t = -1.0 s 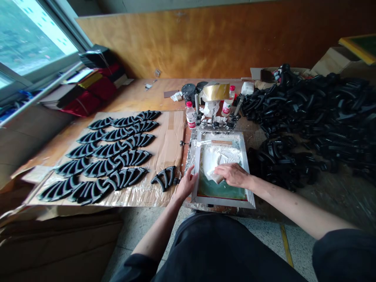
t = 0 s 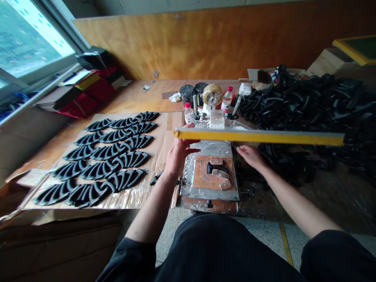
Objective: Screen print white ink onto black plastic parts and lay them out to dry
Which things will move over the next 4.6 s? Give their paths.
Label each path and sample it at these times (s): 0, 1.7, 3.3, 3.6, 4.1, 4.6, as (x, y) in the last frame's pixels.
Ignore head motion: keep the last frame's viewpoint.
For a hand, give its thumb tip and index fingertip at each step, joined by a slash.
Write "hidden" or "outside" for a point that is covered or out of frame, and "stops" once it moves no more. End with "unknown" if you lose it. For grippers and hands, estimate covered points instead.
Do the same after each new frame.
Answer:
aluminium screen printing frame: (247, 136) (230, 166) (250, 126) (248, 123) stops
curved black plastic handle: hidden hidden (217, 168) (215, 166) (183, 180) (180, 178)
left hand: (177, 131)/(190, 128) (187, 159)/(195, 159) (179, 128)/(194, 127) (209, 167)/(215, 171) (193, 184)/(192, 193) (199, 184)/(195, 193)
right hand: (238, 147)/(239, 151) (248, 148)/(243, 149) (243, 140)/(243, 142) (217, 170)/(219, 171) (252, 156)/(251, 152) (256, 159)/(256, 153)

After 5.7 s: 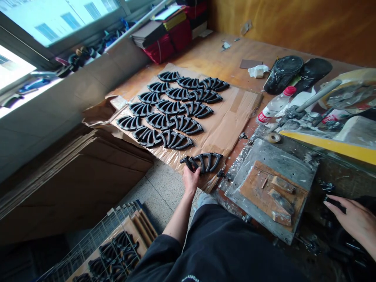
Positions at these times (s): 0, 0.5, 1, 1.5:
curved black plastic handle: (188, 163) (189, 162) (189, 160) (180, 158)
curved black plastic handle: (335, 204) (331, 208) (332, 214) (319, 205)
left hand: (198, 168)/(193, 169) (199, 167)/(195, 167) (194, 166)/(193, 167) (188, 165)/(185, 173)
right hand: (326, 201)/(328, 199) (323, 205)/(323, 202) (323, 210)/(323, 207) (310, 202)/(313, 201)

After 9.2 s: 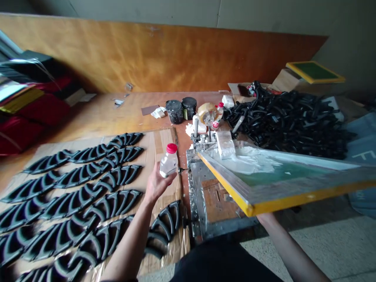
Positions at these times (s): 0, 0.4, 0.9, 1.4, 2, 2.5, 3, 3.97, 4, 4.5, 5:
clear bottle with red cap: (169, 162) (218, 210) (233, 216) (230, 213) (170, 161) (183, 137) stops
white wiping cloth: hidden (239, 205) (251, 209) (247, 204) (241, 207) (242, 208) (232, 198) (221, 205) (219, 206) (218, 229) (213, 222)
curved black plastic handle: hidden hidden hidden hidden hidden hidden hidden (208, 223) (210, 224) (210, 226) (209, 231)
left hand: (176, 179)/(168, 172) (202, 223)/(203, 206) (211, 222)/(214, 211) (209, 221)/(211, 210) (179, 168)/(172, 159) (189, 143)/(182, 136) (171, 204)/(170, 206) (204, 237)/(202, 230) (207, 238)/(205, 231) (212, 239)/(209, 234) (211, 239)/(210, 235)
right hand: (242, 185)/(238, 183) (245, 205)/(239, 195) (258, 212)/(250, 202) (255, 205)/(249, 198) (247, 204)/(243, 195) (253, 208)/(249, 200) (236, 199)/(233, 193) (225, 207)/(219, 201) (224, 208)/(217, 203) (225, 230)/(210, 227) (223, 227)/(208, 223)

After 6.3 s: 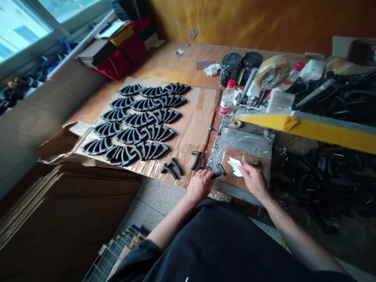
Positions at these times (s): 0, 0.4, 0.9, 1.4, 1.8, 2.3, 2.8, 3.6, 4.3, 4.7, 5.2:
white wiping cloth: (236, 166) (234, 168) (221, 173) (223, 179) (231, 187) (242, 197) (240, 169) (223, 172) (245, 198) (249, 204) (243, 175)
curved black plastic handle: (219, 172) (221, 176) (218, 179) (219, 176) (221, 177) hidden hidden hidden hidden hidden hidden
curved black plastic handle: (177, 166) (177, 166) (177, 166) (177, 166) (177, 166) (177, 166) (187, 161) (218, 180) (221, 175) hidden hidden
left hand: (212, 178)/(210, 177) (216, 184)/(214, 184) (217, 184)/(215, 184) (217, 184)/(215, 184) (217, 184)/(215, 183) (219, 165)/(218, 162) (193, 167)/(190, 168) (218, 186)/(216, 186) (221, 182)/(218, 181) (239, 166)/(238, 162) (175, 170)/(171, 173)
right hand: (240, 167)/(236, 163) (238, 170)/(233, 164) (230, 180)/(218, 172) (229, 183)/(218, 176) (237, 190)/(225, 183) (246, 194)/(236, 187) (242, 169)/(239, 164) (230, 182)/(219, 173) (248, 195)/(237, 190) (254, 197)/(244, 192) (248, 172)/(243, 169)

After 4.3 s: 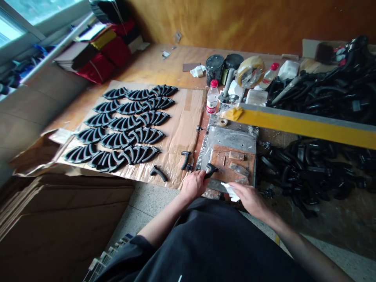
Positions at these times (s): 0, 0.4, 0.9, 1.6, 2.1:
white wiping cloth: (231, 191) (232, 196) (228, 169) (207, 169) (207, 172)
curved black plastic handle: (159, 172) (159, 172) (158, 167) (204, 178) (205, 180)
left hand: (209, 178)/(206, 178) (223, 161)/(222, 158) (165, 172)/(161, 175) (204, 184)/(208, 179) (205, 185)/(206, 186)
right hand: (233, 188)/(224, 184) (236, 188)/(228, 186) (232, 166)/(228, 164) (214, 174)/(205, 167) (218, 181)/(207, 173)

